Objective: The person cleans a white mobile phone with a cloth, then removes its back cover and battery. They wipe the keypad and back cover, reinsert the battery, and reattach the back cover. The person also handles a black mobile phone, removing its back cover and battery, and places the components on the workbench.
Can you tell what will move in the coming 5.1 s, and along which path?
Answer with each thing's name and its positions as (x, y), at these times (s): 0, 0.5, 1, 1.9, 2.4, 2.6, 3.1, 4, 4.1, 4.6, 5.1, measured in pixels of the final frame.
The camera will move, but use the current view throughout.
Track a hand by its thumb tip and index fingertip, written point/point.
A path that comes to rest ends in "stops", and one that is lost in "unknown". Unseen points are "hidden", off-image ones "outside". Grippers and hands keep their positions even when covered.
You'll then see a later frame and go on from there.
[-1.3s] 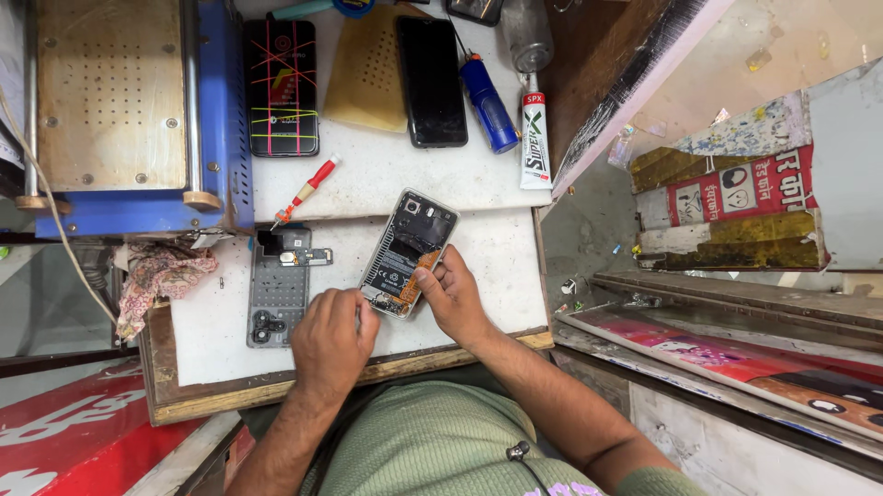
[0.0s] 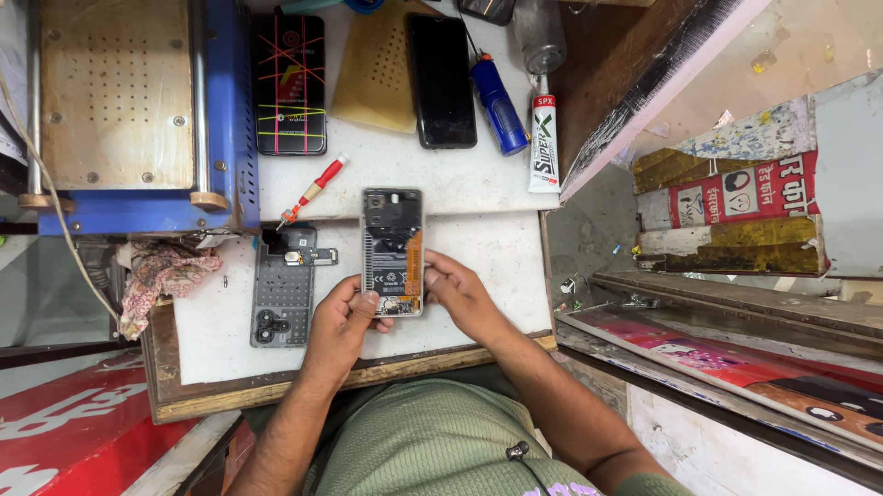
right hand: (425, 279)/(409, 254) (427, 307)/(414, 255) (422, 302)/(412, 254) (420, 301)/(414, 253) (421, 301)/(411, 251) (418, 300)/(410, 253) (417, 298)/(410, 253) (418, 280)/(405, 271) stops

